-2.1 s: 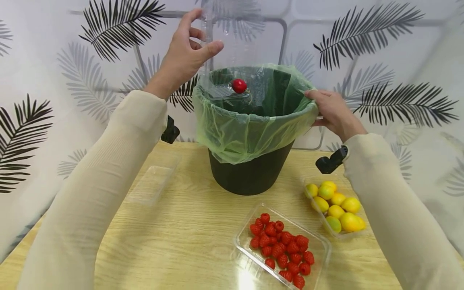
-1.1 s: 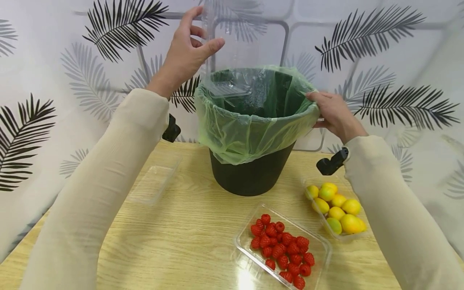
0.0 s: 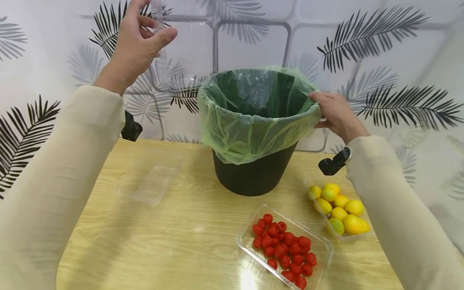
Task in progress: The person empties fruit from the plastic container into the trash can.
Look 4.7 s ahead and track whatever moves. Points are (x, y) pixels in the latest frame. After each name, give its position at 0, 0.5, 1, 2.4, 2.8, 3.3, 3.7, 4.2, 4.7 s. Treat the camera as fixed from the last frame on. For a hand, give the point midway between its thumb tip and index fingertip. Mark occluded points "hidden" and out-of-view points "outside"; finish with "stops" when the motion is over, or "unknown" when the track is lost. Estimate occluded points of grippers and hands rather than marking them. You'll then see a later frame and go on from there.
clear plastic container: (185, 40) (157, 46) (153, 88) (172, 172) (179, 192) (190, 212) (196, 221) stops
left hand: (171, 26) (142, 35) (142, 75) (166, 148) (178, 171) (189, 185) (192, 193) (193, 196) (191, 186)

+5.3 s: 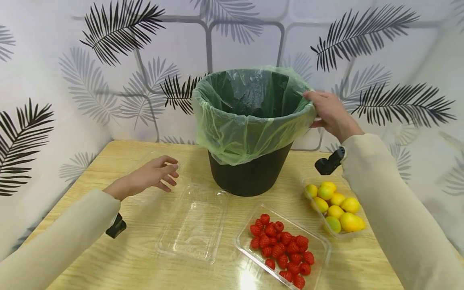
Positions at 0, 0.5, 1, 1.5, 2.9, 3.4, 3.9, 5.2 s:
left hand: (184, 163) (182, 135) (185, 108) (199, 87) (205, 99) stops
right hand: (297, 101) (297, 102) (297, 102) (305, 97) (328, 149) (339, 171) (339, 187) (336, 196)

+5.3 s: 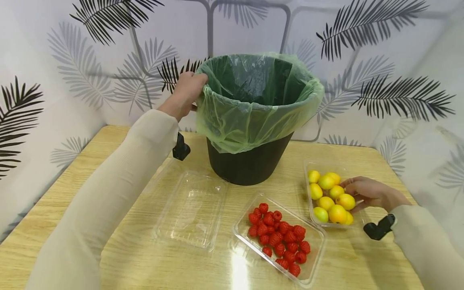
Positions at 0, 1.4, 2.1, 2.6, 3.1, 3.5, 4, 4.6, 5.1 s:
clear plastic lemon container: (330, 194) (341, 154) (360, 124) (370, 100) (370, 73) (353, 62) (337, 57) (315, 51) (309, 50)
bunch of yellow lemons: (330, 197) (339, 157) (357, 127) (368, 103) (366, 76) (349, 66) (333, 63) (312, 59) (305, 58)
right hand: (332, 188) (344, 154) (366, 118) (378, 96) (385, 72) (367, 58) unknown

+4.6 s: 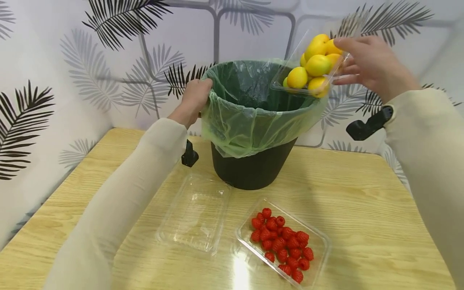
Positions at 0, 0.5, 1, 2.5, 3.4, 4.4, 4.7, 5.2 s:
clear plastic lemon container: (319, 58) (313, 57) (311, 57) (307, 58) (302, 58) (342, 45) (363, 47) (386, 60)
bunch of yellow lemons: (316, 65) (310, 65) (302, 68) (281, 93) hidden hidden hidden hidden
right hand: (330, 51) (331, 46) (324, 48) (314, 49) (308, 48) (351, 29) (379, 27) (403, 45)

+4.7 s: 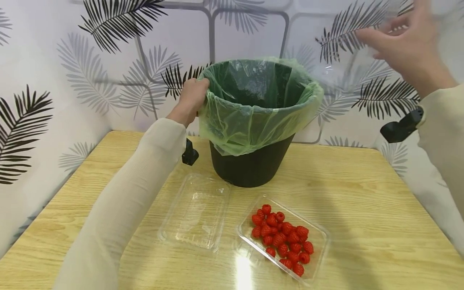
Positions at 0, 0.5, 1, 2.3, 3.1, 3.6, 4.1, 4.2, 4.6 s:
clear plastic lemon container: (355, 44) (377, 57) (379, 79) (344, 159) (335, 181) (335, 178) (328, 177) stops
right hand: (371, 24) (395, 41) (392, 70) (354, 149) (339, 167) (339, 166) (344, 165) (346, 163) (353, 154)

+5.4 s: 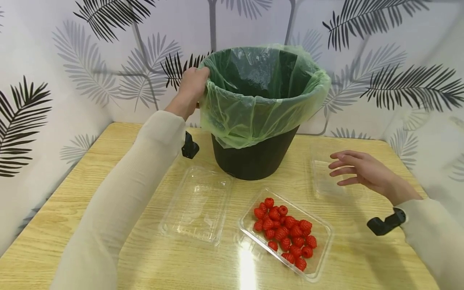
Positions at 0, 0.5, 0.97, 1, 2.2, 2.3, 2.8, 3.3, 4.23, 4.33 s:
clear container of red raspberries: (286, 233) (286, 233) (286, 233) (286, 233) (287, 224) (287, 223) (286, 225) (286, 225) (290, 212) (289, 212)
right hand: (327, 156) (306, 175) (296, 194) (295, 195) (294, 206) (296, 207) (302, 211) (304, 214) (301, 209) (301, 210)

